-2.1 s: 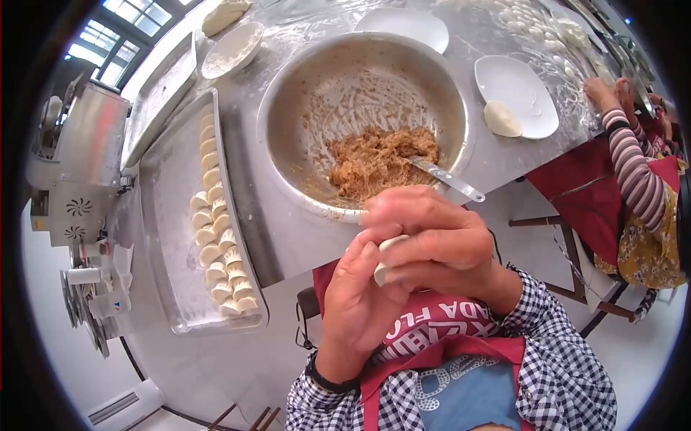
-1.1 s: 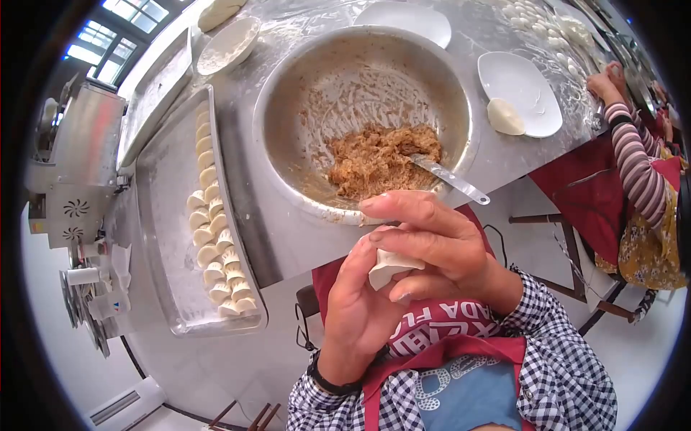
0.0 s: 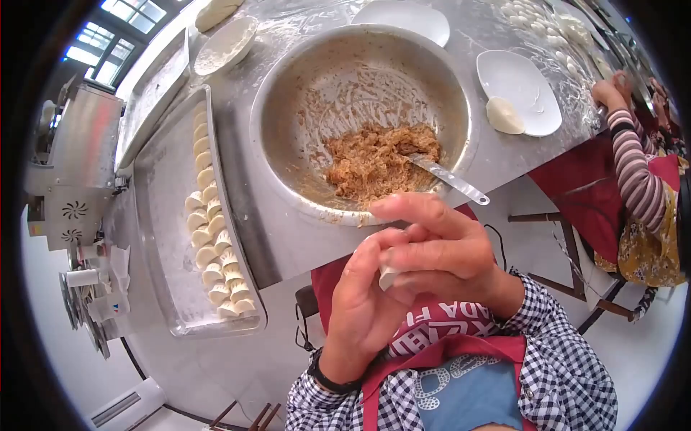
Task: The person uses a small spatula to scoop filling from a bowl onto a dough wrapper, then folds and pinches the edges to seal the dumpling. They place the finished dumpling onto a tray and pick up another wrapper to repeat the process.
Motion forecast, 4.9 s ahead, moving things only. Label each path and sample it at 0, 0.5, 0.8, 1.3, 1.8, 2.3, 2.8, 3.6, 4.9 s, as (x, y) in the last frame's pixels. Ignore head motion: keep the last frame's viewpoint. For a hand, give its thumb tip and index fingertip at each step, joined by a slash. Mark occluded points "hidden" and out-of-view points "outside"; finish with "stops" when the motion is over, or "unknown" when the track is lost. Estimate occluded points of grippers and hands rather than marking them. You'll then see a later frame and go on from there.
pleated white dumpling: (390, 275) (398, 274) (403, 281) (411, 265) (408, 271) (419, 268) (415, 265) (409, 261) (388, 268)
left hand: (362, 244)/(401, 229) (352, 241)/(412, 229) (363, 241)/(424, 232) (382, 242)/(431, 232) (388, 249)/(434, 233) (387, 246)/(433, 238) (384, 245)/(434, 240) (368, 240)/(419, 228) (359, 243)/(396, 220)
right hand: (394, 272)/(393, 248) (396, 284)/(396, 271) (405, 288)/(411, 273) (415, 288)/(418, 280) (417, 293)/(416, 276) (415, 284)/(416, 271) (416, 285)/(415, 277) (412, 282)/(411, 262) (396, 285)/(391, 238)

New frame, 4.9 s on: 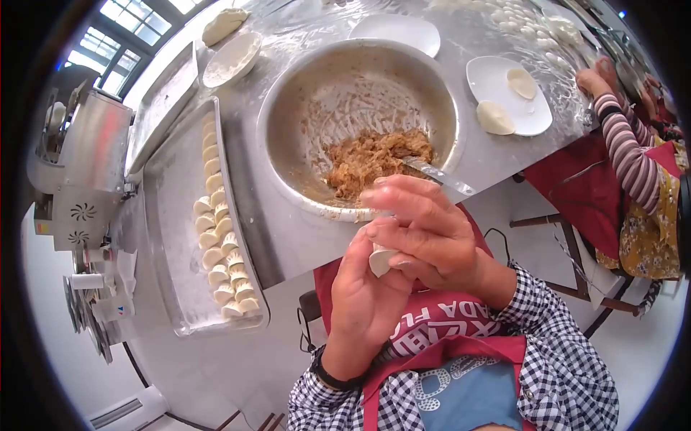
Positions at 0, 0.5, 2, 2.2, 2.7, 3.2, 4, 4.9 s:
pleated white dumpling: (383, 260) (385, 253) (220, 303) (145, 289) (185, 193) (198, 190) stops
left hand: (354, 233)/(388, 212) (351, 235)/(377, 210) (230, 302)/(221, 267) (147, 290)/(141, 267) (184, 189)/(188, 182) (198, 190)/(201, 180) (152, 232)/(154, 219) (411, 259)/(422, 247)
right hand: (386, 268)/(382, 225) (388, 271)/(385, 220) (394, 284)/(387, 253) (411, 273)/(410, 247) (463, 218)/(463, 198) (488, 176)/(484, 158) (525, 125)/(522, 114) (506, 139)/(502, 118)

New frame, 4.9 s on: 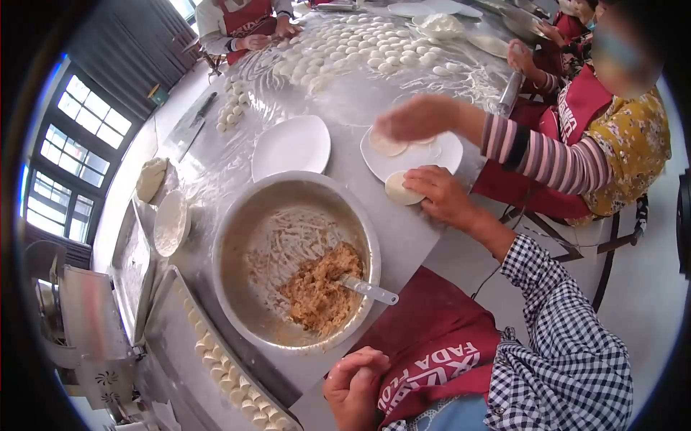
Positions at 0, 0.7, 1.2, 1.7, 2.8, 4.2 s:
round dough wrapper: (404, 187) (400, 202) (311, 334) (337, 374) (322, 378) (302, 341)
small metal spatula: (369, 290) (369, 290) (369, 290) (350, 275) (329, 294) (322, 337)
left hand: (365, 370)/(370, 358) (362, 361)/(357, 331) (287, 357)/(292, 323) (332, 378)/(320, 363) (311, 378)/(310, 366) (279, 348)/(288, 322)
right hand: (421, 200)/(408, 186) (405, 185)/(397, 190) (395, 313)/(377, 286) (348, 287)/(339, 282) (324, 294)/(318, 294) (365, 359)/(355, 356)

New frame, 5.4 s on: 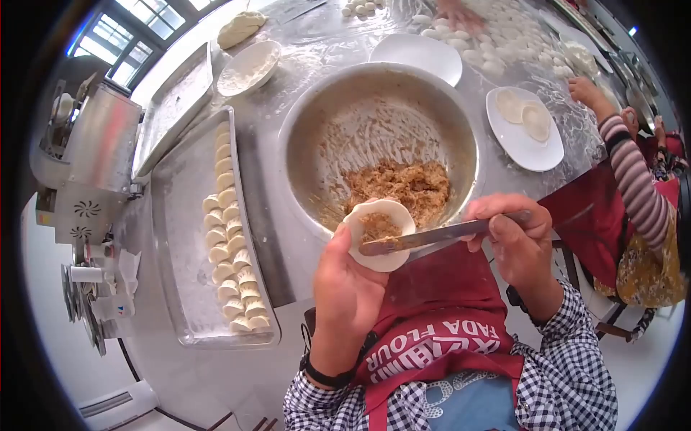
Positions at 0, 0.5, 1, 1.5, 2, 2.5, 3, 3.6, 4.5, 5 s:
round dough wrapper: (379, 234) (386, 242) (379, 246) (355, 260) (393, 276) (401, 272) (387, 269) (389, 270) (389, 267) (399, 276)
small metal spatula: (437, 234) (452, 229) (452, 212) (445, 203) (460, 208) stops
left hand: (339, 226)/(370, 202) (352, 225)/(381, 209) (343, 230)/(373, 211) (316, 248)/(337, 222) (367, 261)/(389, 234) (416, 289)/(408, 248) (399, 279)/(394, 249) (408, 272)/(398, 246) (402, 272)/(386, 240) (407, 288)/(395, 248)
right hand: (497, 219)/(481, 211) (500, 206)/(485, 200) (505, 190)/(492, 180) (467, 224)/(466, 211) (427, 283)/(424, 273) (412, 276)/(417, 265) (415, 271)/(421, 248) (412, 272)/(419, 257) (406, 263)/(415, 246) (405, 283)/(413, 249)

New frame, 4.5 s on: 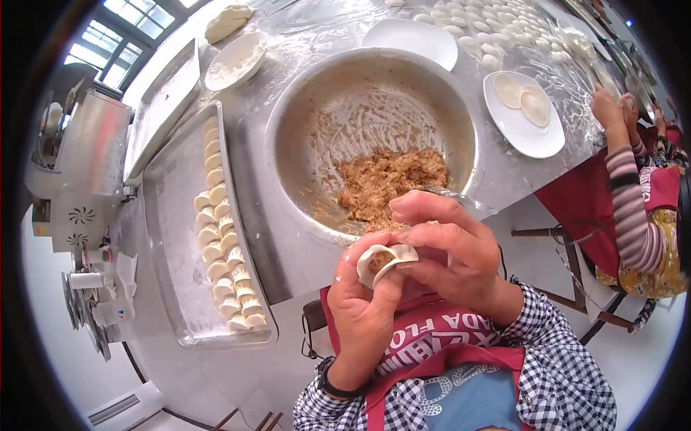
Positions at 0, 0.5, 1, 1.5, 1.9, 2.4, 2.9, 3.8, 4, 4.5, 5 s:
round dough wrapper: (384, 264) (395, 274) (386, 277) (391, 279) (395, 281) (390, 276) (391, 281) (391, 274) (393, 278) (400, 280) (398, 283)
left hand: (398, 269)/(381, 234) (404, 286)/(390, 243) (399, 284)/(382, 245) (400, 287)/(387, 253) (408, 287)/(393, 250) (404, 282)/(387, 247) (406, 290)/(386, 248) (403, 287)/(394, 242) (405, 288)/(398, 244) (416, 290)/(403, 236) (413, 287)/(398, 241)
right hand: (402, 260)/(412, 242) (402, 281)/(409, 246) (402, 287)/(412, 269) (412, 285)/(422, 268) (408, 281)/(419, 264) (412, 279)/(427, 264) (399, 280)/(412, 256) (402, 284)/(411, 266) stops

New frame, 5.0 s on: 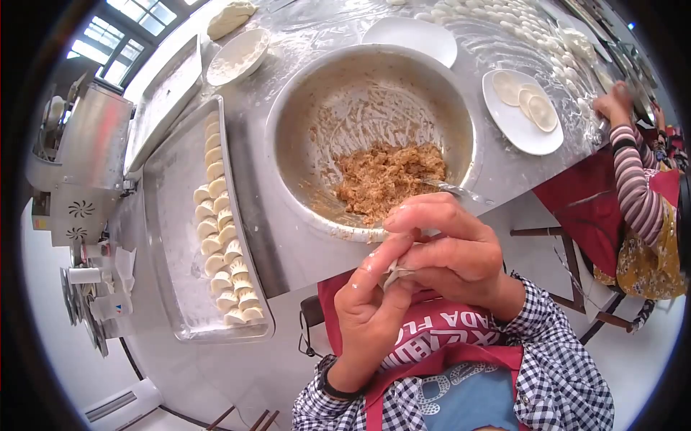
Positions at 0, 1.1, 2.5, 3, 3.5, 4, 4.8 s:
round dough wrapper: (395, 273) (406, 264) (404, 260) (412, 263) (406, 260) (407, 266) (421, 280)
left hand: (410, 278)/(395, 230) (407, 270)/(388, 226) (409, 268)/(395, 229) (403, 268)/(386, 222) (405, 269)/(401, 228) (387, 263)/(411, 239) (381, 264)/(417, 244)
right hand: (403, 273)/(410, 256) (404, 259)/(409, 247) (408, 259)/(413, 250) (405, 265)/(402, 251) (408, 268)/(413, 252) (408, 268)/(407, 260) (411, 281)/(415, 269)

